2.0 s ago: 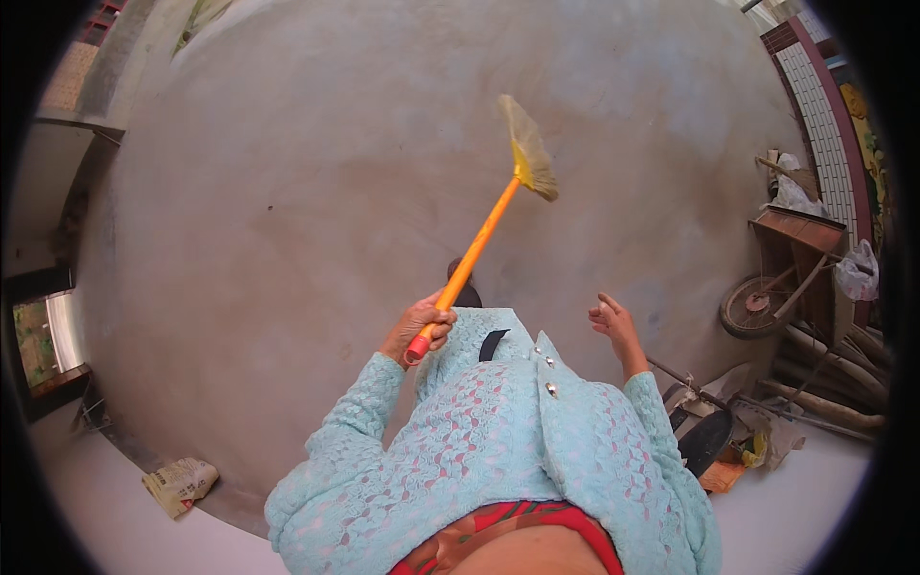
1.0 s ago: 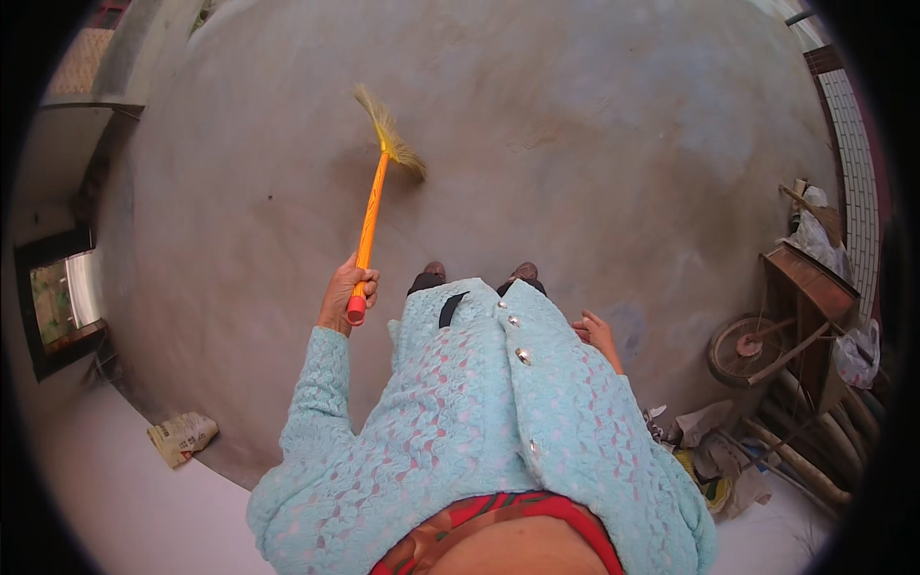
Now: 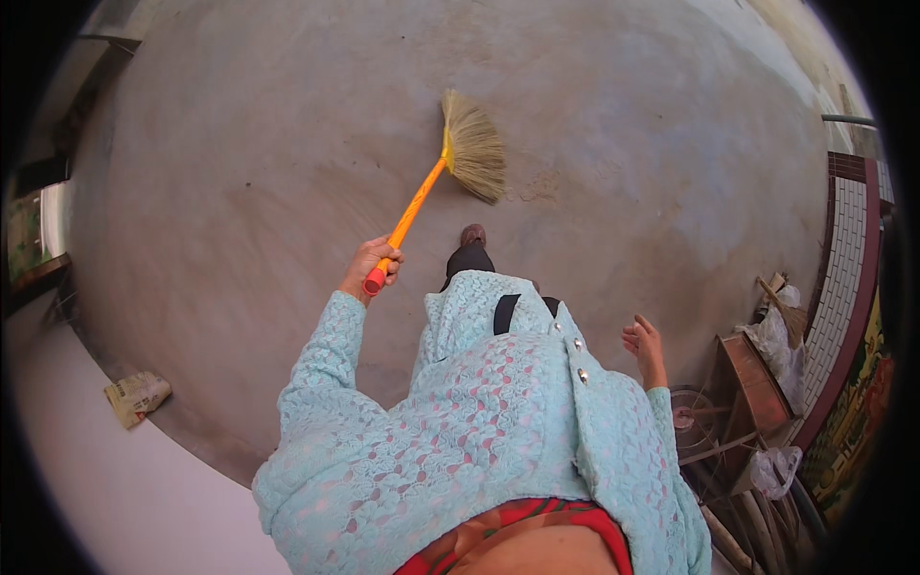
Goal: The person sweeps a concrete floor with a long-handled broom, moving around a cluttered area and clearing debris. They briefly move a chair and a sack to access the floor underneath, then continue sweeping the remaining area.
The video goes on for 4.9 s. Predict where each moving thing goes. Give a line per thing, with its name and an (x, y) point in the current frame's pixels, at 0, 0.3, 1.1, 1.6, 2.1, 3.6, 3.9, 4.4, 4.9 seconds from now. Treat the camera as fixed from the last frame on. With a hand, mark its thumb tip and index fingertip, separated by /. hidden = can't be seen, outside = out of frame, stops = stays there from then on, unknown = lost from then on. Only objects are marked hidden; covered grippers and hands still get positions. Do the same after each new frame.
straw broom with orange handle: (430, 181) (409, 124) (573, 90) outside (749, 68) outside outside outside outside
left hand: (398, 251)/(404, 238) (405, 202)/(404, 177) (556, 153)/(546, 143) (596, 63)/(568, 50) (738, 68)/(729, 73) (561, 121)/(546, 127) (583, 148)/(569, 151) (570, 79)/(553, 87) (594, 95)/(595, 100)
right hand: (637, 324)/(636, 316) (631, 326)/(628, 320) (705, 124)/(693, 122) (667, 81)/(651, 88) (721, 77)/(718, 78) outside/(661, 1) outside outside outside

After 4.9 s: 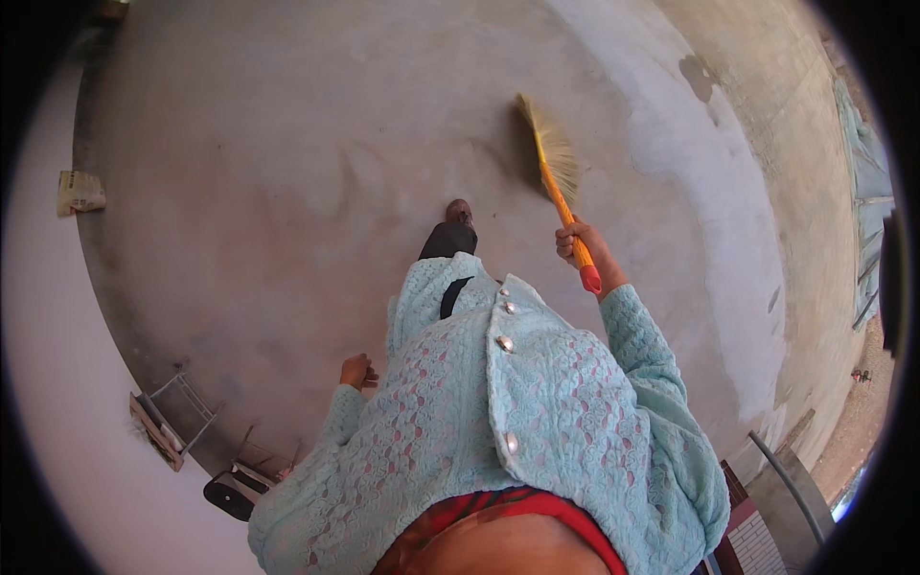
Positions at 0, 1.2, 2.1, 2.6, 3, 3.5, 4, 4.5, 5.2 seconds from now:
straw broom with orange handle: (556, 193) (470, 0) outside outside outside outside hidden outside hidden
left hand: (366, 356)/(370, 357) (441, 258)/(445, 259) (438, 183)/(434, 186) (526, 168)/(526, 166) (504, 159)/(509, 157) (438, 54)/(432, 68) (385, 11)/(383, 23) (369, 37)/(367, 59) outside/(357, 1)
right hand: (570, 231)/(567, 222) (521, 1)/(517, 4) outside outside outside outside unknown

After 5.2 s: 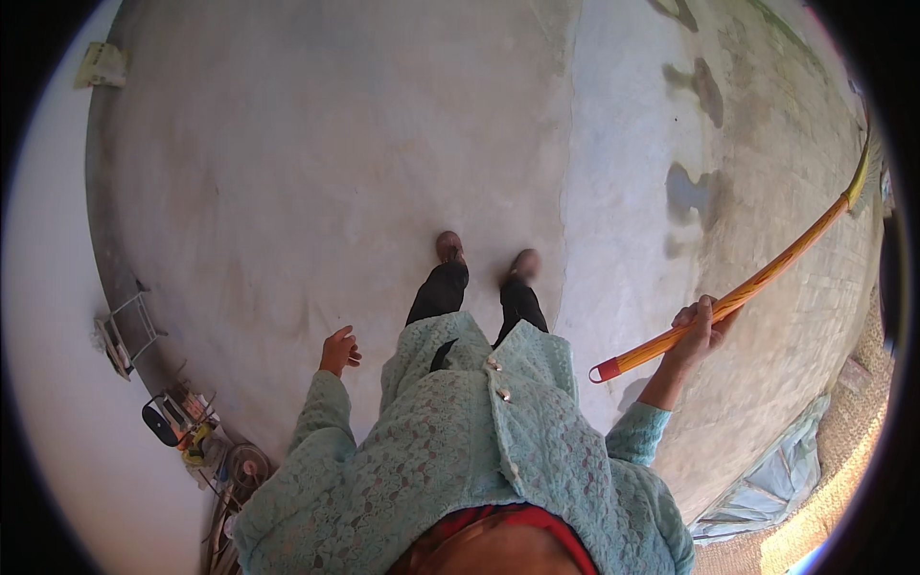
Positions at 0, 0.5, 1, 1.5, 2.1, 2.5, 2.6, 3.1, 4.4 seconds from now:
straw broom with orange handle: (783, 259) (761, 180) (665, 153) (782, 336) (659, 290) (568, 241) (595, 240) (693, 292) (676, 167)
left hand: (352, 337)/(351, 327) (339, 382)/(338, 374) (338, 368)/(337, 358) (338, 333)/(339, 323) (324, 338)/(324, 329) (326, 333)/(327, 324) (329, 325)/(330, 316) (338, 303)/(339, 293) (347, 315)/(345, 297)
right hand: (707, 299)/(737, 291) (648, 191)/(668, 196) (612, 240)/(619, 235) (727, 320)/(741, 324) (570, 280)/(579, 284) (533, 275)/(536, 277) (564, 278)/(566, 278) (669, 295)/(668, 299) (656, 180)/(660, 182)

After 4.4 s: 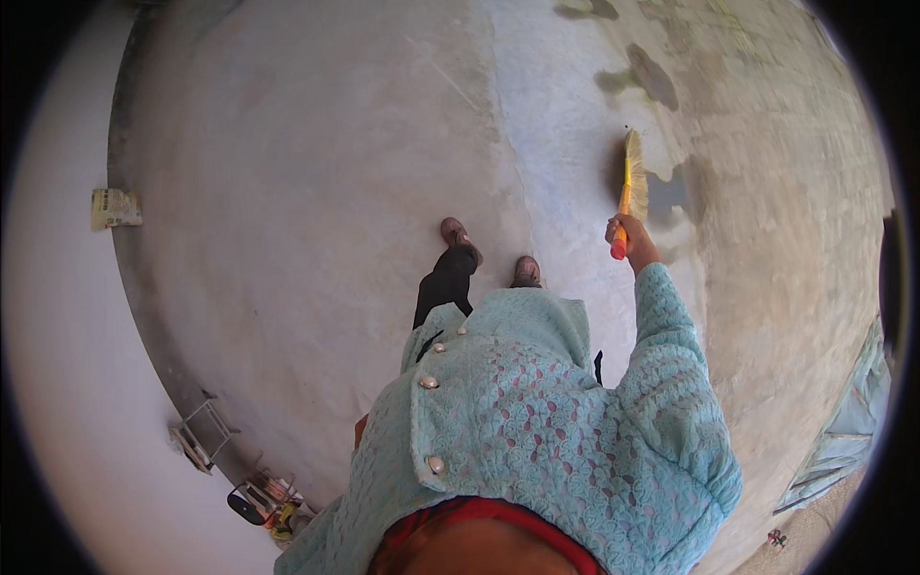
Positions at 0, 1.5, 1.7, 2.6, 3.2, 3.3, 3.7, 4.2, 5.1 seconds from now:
straw broom with orange handle: (628, 198) (513, 74) (464, 60) (321, 71) (340, 78) (309, 107) (236, 199) (325, 273) (273, 347)
left hand: (378, 409)/(374, 395) (380, 273)/(380, 269) (382, 268)/(382, 264) (378, 315)/(380, 314) (475, 277)/(479, 281) (482, 270)/(485, 274) (509, 247)/(511, 251) (454, 286)/(460, 290) (469, 259)/(484, 257)
right hand: (611, 221)/(614, 222) (545, 118)/(544, 111) (526, 81)/(513, 77) (370, 30)/(368, 36) (337, 66)/(339, 67) (306, 92)/(308, 91) (239, 171)/(242, 179) (287, 212)/(292, 212) (235, 296)/(242, 298)

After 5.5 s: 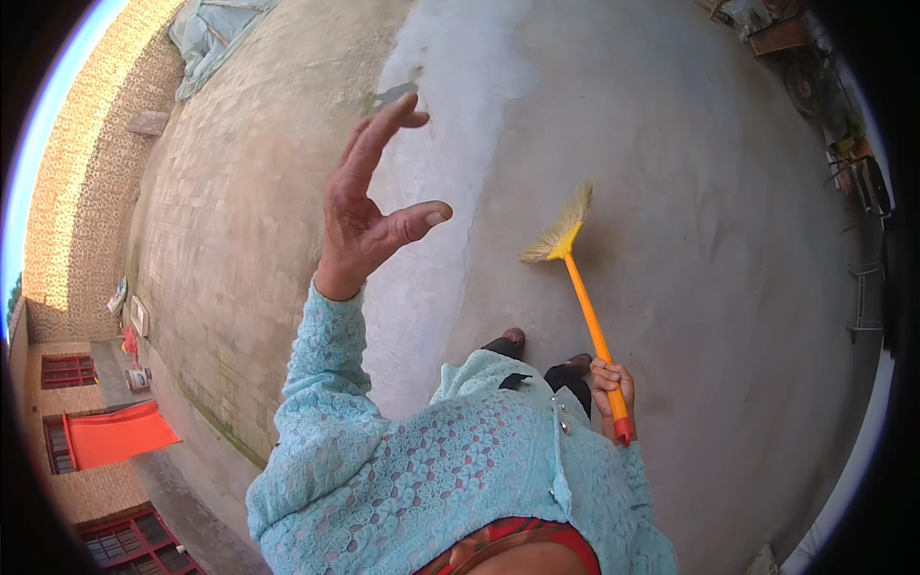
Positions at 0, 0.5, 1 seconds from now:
straw broom with orange handle: (581, 290) (591, 306) (625, 356)
left hand: (464, 234)/(415, 110) (278, 234)/(195, 170) (252, 266)/(227, 241)
right hand: (613, 365)/(608, 365) (624, 356)/(620, 356) (618, 388)/(615, 385)

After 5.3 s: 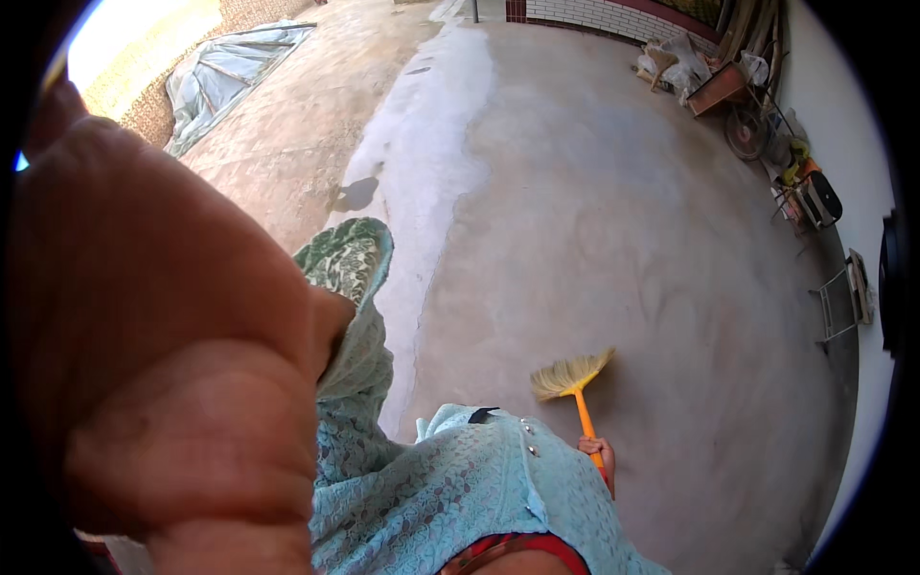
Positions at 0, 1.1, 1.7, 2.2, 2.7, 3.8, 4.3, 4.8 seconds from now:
straw broom with orange handle: (584, 411) (588, 406) (595, 366) (586, 389) (564, 375) (644, 422) (586, 311) (658, 331)
left hand: (245, 332)/(222, 224) (423, 215)/(419, 192) (640, 570)/(678, 562) (617, 440)/(655, 429) (388, 450)/(388, 442) (422, 385)/(421, 377) (426, 377)/(425, 372) (456, 308)/(454, 309)
right hand: (595, 440)/(592, 439) (602, 435)/(598, 436) (606, 429)/(601, 427) (618, 414)/(612, 410) (575, 421)/(569, 420) (634, 473)/(636, 459) (610, 342)/(606, 341) (662, 360)/(660, 357)

